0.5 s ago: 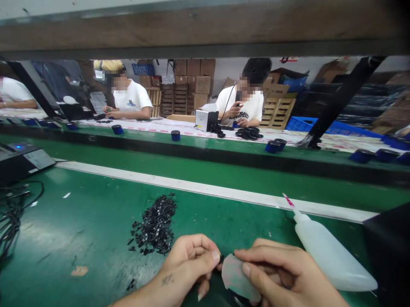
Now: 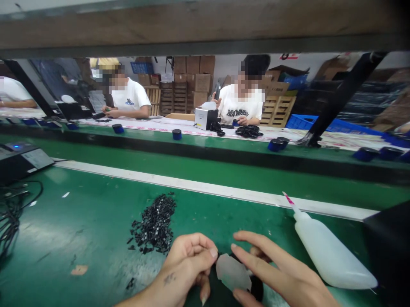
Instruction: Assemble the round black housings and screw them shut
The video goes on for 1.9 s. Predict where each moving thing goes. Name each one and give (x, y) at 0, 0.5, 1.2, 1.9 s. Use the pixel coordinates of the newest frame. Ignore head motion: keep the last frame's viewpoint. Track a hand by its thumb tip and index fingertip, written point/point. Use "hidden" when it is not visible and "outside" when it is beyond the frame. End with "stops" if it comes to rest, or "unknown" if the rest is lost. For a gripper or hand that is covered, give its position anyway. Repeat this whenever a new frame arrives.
round black housing: (240, 288) (234, 284) (245, 289) (257, 289)
round circuit board: (233, 273) (240, 262) (256, 269) (260, 260)
left hand: (227, 246)/(217, 256) (232, 260)/(222, 249) (240, 263)/(258, 266) (253, 279)/(251, 258)
right hand: (246, 277)/(231, 253) (253, 273)/(242, 262) (257, 278)/(256, 256) (270, 273)/(261, 261)

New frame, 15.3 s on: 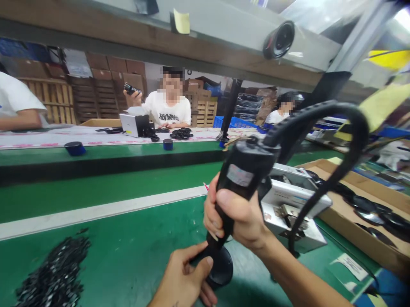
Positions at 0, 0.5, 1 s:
black electric screwdriver: (236, 192) (357, 179) (385, 172)
right hand: (204, 191)/(213, 212) (367, 148)/(341, 160) (355, 156)/(343, 168)

